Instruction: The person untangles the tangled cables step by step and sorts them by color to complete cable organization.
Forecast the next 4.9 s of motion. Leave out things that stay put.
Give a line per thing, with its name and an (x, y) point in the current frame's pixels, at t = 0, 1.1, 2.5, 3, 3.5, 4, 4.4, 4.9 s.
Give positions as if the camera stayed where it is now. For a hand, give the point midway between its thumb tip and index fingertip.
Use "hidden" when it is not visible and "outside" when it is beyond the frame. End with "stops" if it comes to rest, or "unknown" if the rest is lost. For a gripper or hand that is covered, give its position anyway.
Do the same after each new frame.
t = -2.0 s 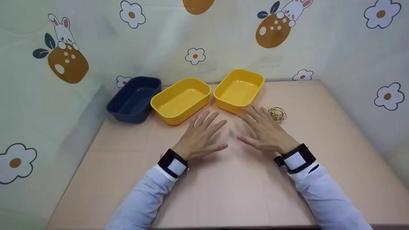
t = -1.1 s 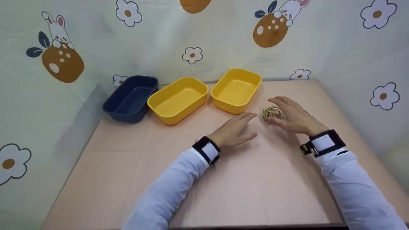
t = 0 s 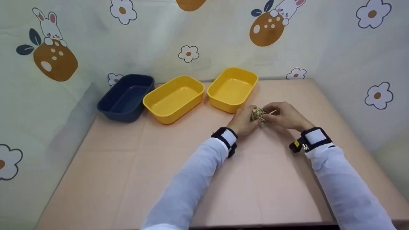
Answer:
tangled bundle of colored wires: (258, 114) (215, 121) (220, 127) (223, 127) (224, 130) (227, 127) (228, 126) (236, 123)
thin yellow wire: hidden hidden hidden hidden hidden hidden (218, 124) (207, 118)
left hand: (257, 118) (216, 124) (218, 126) (214, 127) (215, 128) (217, 128) (214, 126) (202, 117)
right hand: (259, 117) (222, 119) (218, 122) (219, 122) (221, 122) (216, 128) (220, 127) (226, 122)

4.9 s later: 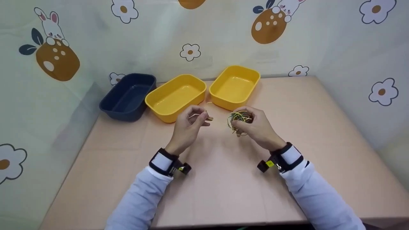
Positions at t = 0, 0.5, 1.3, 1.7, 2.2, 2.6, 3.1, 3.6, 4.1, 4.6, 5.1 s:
tangled bundle of colored wires: (240, 121) (244, 115) (254, 110) (256, 109) (261, 107) (271, 104) (269, 104) (267, 104) (265, 105) stops
thin yellow wire: (210, 116) (208, 113) (215, 108) (213, 107) (211, 105) (186, 102) (170, 94) (132, 85) (127, 94) (131, 96) (136, 99)
left hand: (205, 115) (199, 110) (192, 107) (189, 105) (187, 104) (173, 99) (165, 95) (123, 87) (121, 95) (141, 83) (195, 100)
right hand: (229, 120) (236, 114) (246, 107) (249, 105) (256, 103) (268, 100) (266, 100) (263, 100) (261, 101) (259, 100) (258, 101)

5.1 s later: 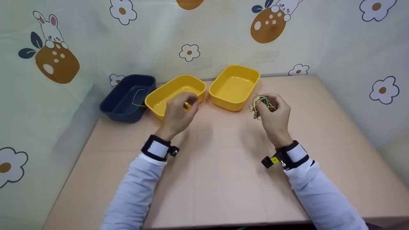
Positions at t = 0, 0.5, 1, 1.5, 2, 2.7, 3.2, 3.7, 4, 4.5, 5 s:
tangled bundle of colored wires: (262, 105) (260, 106) (260, 106) (260, 106) (257, 108) (251, 113) (255, 110) (262, 108) (263, 107) (264, 107) (267, 107)
thin yellow wire: (135, 100) (139, 101) (132, 100) (128, 94) (125, 99) stops
thin yellow wire: hidden hidden hidden hidden hidden (240, 111) (230, 110) (230, 107) (224, 100) (216, 98) (198, 88)
left hand: (194, 101) (135, 99) (131, 105) (125, 103) (196, 100) (235, 114) (226, 107) (222, 105) (212, 98) (203, 93) (184, 86)
right hand: (257, 101) (255, 102) (255, 102) (254, 102) (250, 104) (242, 109) (247, 107) (254, 104) (255, 105) (256, 104) (259, 104)

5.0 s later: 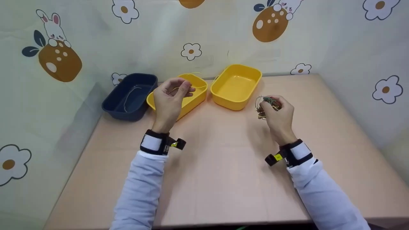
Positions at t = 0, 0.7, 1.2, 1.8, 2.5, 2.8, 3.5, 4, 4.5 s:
tangled bundle of colored wires: (268, 106) (264, 107) (262, 108) (262, 108) (261, 107) (258, 108) (259, 107) (261, 107) (253, 113)
thin yellow wire: (199, 86) (131, 85) (127, 92) (138, 96) stops
thin yellow wire: hidden hidden hidden hidden hidden (248, 114) (245, 111) (239, 106) (224, 99)
left hand: (186, 85) (119, 83) (119, 97) (126, 86) (235, 112) (246, 119) (239, 119) (227, 116) (209, 98)
right hand: (260, 103) (257, 104) (255, 105) (254, 105) (253, 102) (250, 103) (251, 104) (253, 103) (243, 108)

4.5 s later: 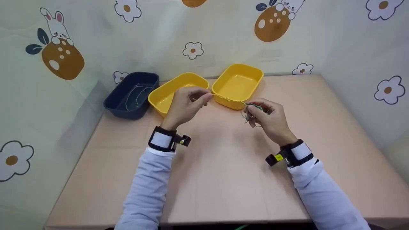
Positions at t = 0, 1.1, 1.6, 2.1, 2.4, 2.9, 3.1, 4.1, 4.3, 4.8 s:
tangled bundle of colored wires: (254, 112) (259, 110) (260, 109) (270, 104) (273, 102) (270, 105) (267, 105) (264, 107) stops
thin yellow wire: (226, 98) (224, 98) (224, 97) (217, 91) (198, 86) (157, 67) (144, 69) (139, 87) stops
left hand: (210, 97) (203, 97) (201, 97) (183, 91) (170, 84) (132, 79) (117, 81) (120, 98) (119, 98) (124, 97)
right hand: (244, 107) (249, 103) (252, 103) (262, 98) (267, 97) (261, 99) (259, 100) (256, 102) stops

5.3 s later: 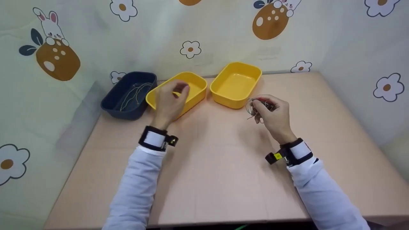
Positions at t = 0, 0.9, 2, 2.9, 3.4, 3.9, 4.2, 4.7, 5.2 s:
tangled bundle of colored wires: (259, 107) (254, 111) (261, 108) (276, 102) (279, 100) (274, 101) (272, 102) (271, 103) (264, 106)
thin green wire: hidden (243, 107) (225, 96) (219, 94) (196, 83) (176, 84) (171, 93) (177, 105) (175, 104)
left hand: (187, 88) (239, 109) (207, 86) (201, 84) (184, 78) (166, 81) (164, 91) (164, 96) (215, 97)
right hand: (250, 102) (243, 108) (250, 104) (268, 98) (271, 96) (266, 97) (264, 97) (263, 98) (254, 102)

